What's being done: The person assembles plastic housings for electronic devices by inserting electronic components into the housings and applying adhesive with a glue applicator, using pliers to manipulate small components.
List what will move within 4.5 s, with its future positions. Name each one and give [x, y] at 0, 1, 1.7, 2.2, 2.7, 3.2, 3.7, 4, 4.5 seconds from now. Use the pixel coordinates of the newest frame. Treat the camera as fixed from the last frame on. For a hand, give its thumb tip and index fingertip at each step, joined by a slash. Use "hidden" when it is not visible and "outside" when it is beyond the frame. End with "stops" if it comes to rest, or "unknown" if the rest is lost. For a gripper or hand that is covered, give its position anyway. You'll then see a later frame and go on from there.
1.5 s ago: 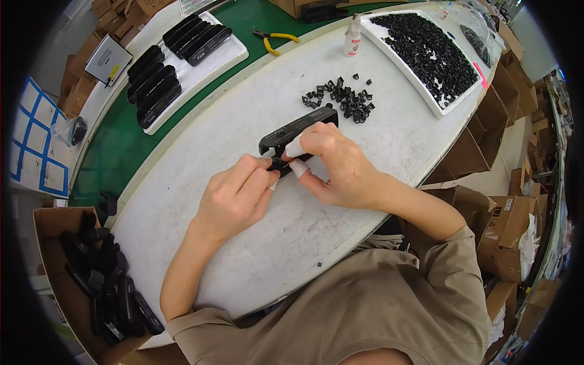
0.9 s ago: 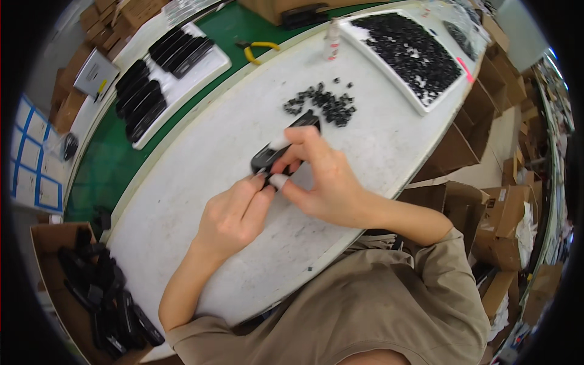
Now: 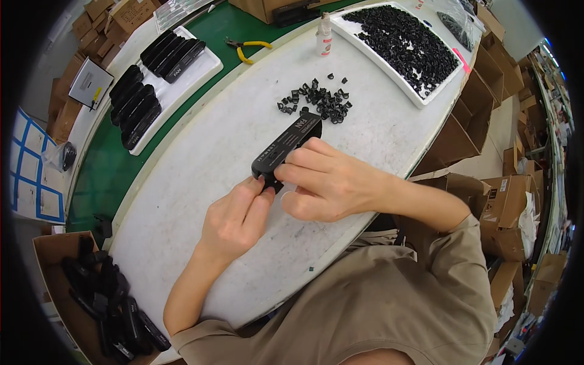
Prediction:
black plastic fan housing: [287, 148] [283, 145] [286, 152] [292, 149] [291, 150] [281, 153] [278, 157] [281, 158] [281, 152]
left hand: [262, 192]/[263, 192] [257, 193]/[263, 191] [266, 196]/[269, 198] [264, 198]/[274, 187] [266, 198]/[275, 189] [260, 201]/[262, 192] [264, 197]/[264, 191] [267, 196]/[268, 191] [268, 193]/[266, 186]
right hand: [298, 192]/[300, 196] [293, 187]/[296, 151] [297, 181]/[296, 138] [298, 190]/[294, 150] [296, 190]/[282, 165] [281, 195]/[270, 182] [320, 186]/[314, 174] [356, 171]/[357, 158] [365, 151]/[361, 149]

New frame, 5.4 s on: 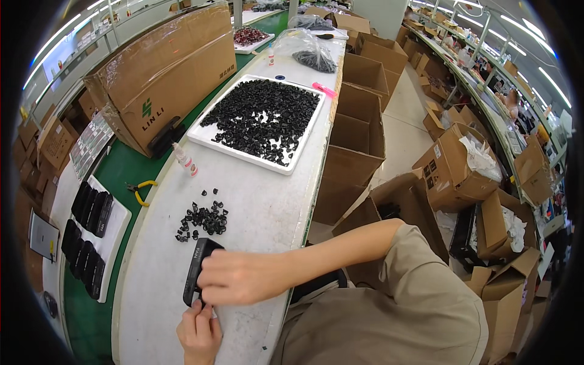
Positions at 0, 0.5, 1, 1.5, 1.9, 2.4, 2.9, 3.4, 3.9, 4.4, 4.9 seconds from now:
black plastic fan housing: [200, 269] [204, 271] [213, 267] [212, 269] [211, 270] [215, 270] [215, 270] [217, 271] [217, 270] [215, 271] [207, 269]
small glue bottle with needle tip: [185, 160] [185, 160] [185, 160] [185, 160] [194, 156] [253, 241] [229, 266] [232, 273] [233, 275] [240, 257] [279, 180]
left hand: [206, 312]/[205, 309] [211, 313]/[208, 310] [217, 306]/[216, 307] [213, 306]/[212, 308] [214, 308]/[212, 307] [217, 309]/[216, 309] [217, 308]/[216, 312] [218, 308]/[218, 317] [218, 308]/[218, 316] [217, 308]/[217, 312] [209, 308]/[206, 306]
right hand: [223, 295]/[221, 290] [217, 313]/[218, 309] [236, 293]/[227, 296] [207, 172]/[211, 134] [190, 170]/[201, 146] [258, 220]/[252, 222] [229, 266]/[227, 252] [233, 278]/[234, 258] [233, 287]/[238, 261] [242, 245]/[242, 238] [304, 169]/[279, 172]

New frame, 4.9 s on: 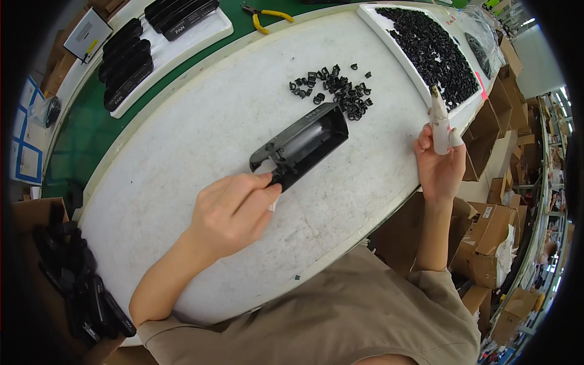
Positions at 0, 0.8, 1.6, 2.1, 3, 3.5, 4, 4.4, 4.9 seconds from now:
black plastic fan housing: [301, 146] [276, 124] [233, 160] [226, 160] [125, 64] [117, 57] stops
small glue bottle with needle tip: [439, 123] [440, 131] [444, 136] [448, 140] [447, 137] [447, 128] stops
black plastic fan housing: hidden hidden hidden hidden hidden hidden hidden [86, 232] [90, 203]
left hand: [266, 193]/[270, 189] [272, 162]/[282, 134] [227, 183]/[212, 171] [207, 154]/[199, 154] [119, 80]/[114, 71] [90, 186]/[79, 189] [74, 257]/[67, 262] [62, 246]/[56, 261] [78, 236]/[67, 229]
right hand: [459, 135]/[437, 116] [451, 147]/[426, 119] [452, 148]/[428, 120] [454, 154]/[433, 123] [453, 147]/[433, 120] [453, 137]/[438, 110] stops

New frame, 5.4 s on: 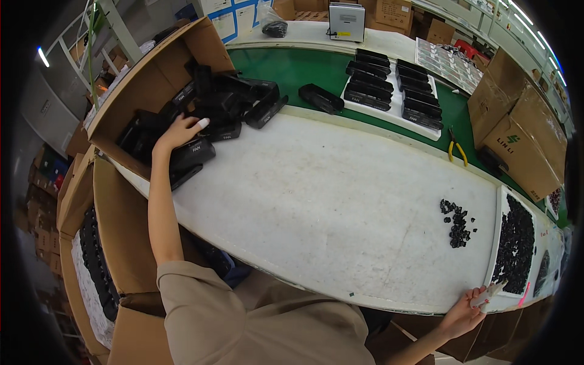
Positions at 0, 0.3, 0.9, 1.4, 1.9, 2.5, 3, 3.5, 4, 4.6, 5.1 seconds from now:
small glue bottle with needle tip: [487, 294] [487, 296] [488, 297] [488, 296] [489, 289] [496, 260] [493, 203] stops
black plastic fan housing: [185, 176] [191, 186] [203, 207] [209, 215] [329, 182] [387, 255] [409, 299] [405, 287] [350, 242] [363, 246] [366, 250]
black plastic fan housing: [221, 131] [233, 142] [248, 150] stops
black plastic fan housing: [193, 154] [193, 154] [207, 183] [219, 189] stops
left hand: [209, 124]/[196, 116] [229, 140]/[231, 128] [197, 176]/[191, 170] [219, 221]/[196, 202] [324, 149]/[353, 169] [396, 243]/[415, 244] [420, 293]/[432, 289] [414, 274]/[429, 275] [354, 234]/[380, 228] [358, 241]/[380, 231] [358, 239]/[380, 232]
right hand: [484, 306]/[491, 284] [483, 307]/[491, 286] [481, 308]/[490, 285] [479, 308]/[491, 285] [485, 302]/[493, 280] [480, 257]/[492, 249] [479, 204]/[490, 200] [481, 233]/[489, 223] [474, 243]/[477, 235] [421, 271]/[430, 257] [382, 272]/[386, 255]

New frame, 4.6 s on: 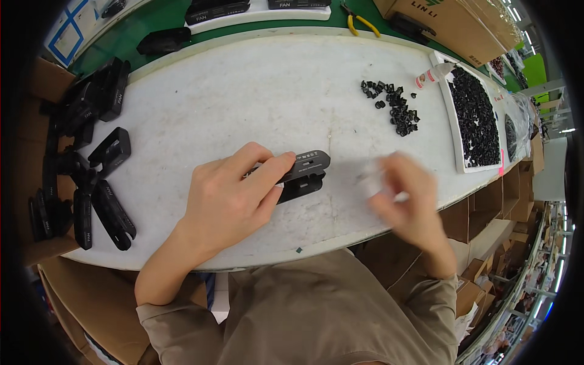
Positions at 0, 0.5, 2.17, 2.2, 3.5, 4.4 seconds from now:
small glue bottle with needle tip: [433, 74] [433, 74] [433, 74] [433, 74] [369, 174] [394, 169]
left hand: [270, 183]/[289, 161] [268, 181]/[291, 160] [262, 175]/[283, 155] [260, 175]/[281, 154] [265, 189]/[290, 163] [255, 183]/[279, 150]
right hand: [374, 182]/[379, 161] [325, 204]/[316, 184] [447, 101]/[467, 94] [444, 95]/[467, 88] [374, 169]/[370, 158] [415, 157]/[403, 153]

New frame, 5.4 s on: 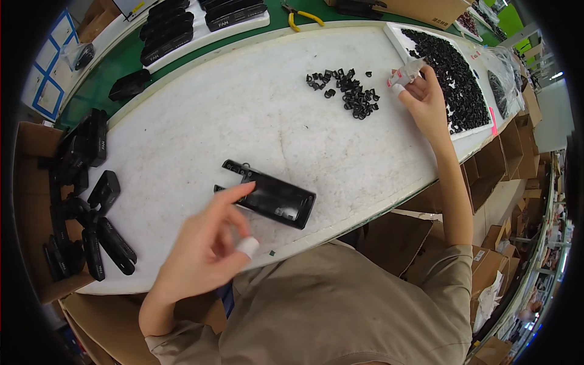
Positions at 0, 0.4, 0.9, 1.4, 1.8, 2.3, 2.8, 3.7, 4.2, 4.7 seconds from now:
small glue bottle with needle tip: [405, 75] [404, 73] [404, 73] [404, 73] [404, 73] [404, 73] [404, 73] [378, 209] [338, 227] [334, 233]
black plastic fan housing: [271, 196] [269, 196] [279, 182] [280, 184] [287, 192] [294, 193] [290, 188] [298, 189] stops
small black plastic component: hidden hidden hidden [372, 94] [295, 206] hidden hidden hidden hidden hidden
left hand: [247, 250]/[248, 192] [220, 212]/[223, 198] [254, 212]/[252, 200] [251, 217]/[246, 207] [255, 226]/[255, 221] [258, 229]/[251, 233] [251, 228]/[255, 222] [262, 225]/[262, 228] [261, 224]/[259, 236] [261, 224]/[255, 239]
right hand: [395, 89]/[406, 65] [414, 114]/[420, 95] [383, 96]/[381, 73] [380, 94]/[382, 78] [313, 204]/[334, 204] [296, 237]/[302, 230] [424, 120]/[449, 111] [390, 217]/[382, 188] [317, 239]/[331, 206] [311, 240]/[328, 216]

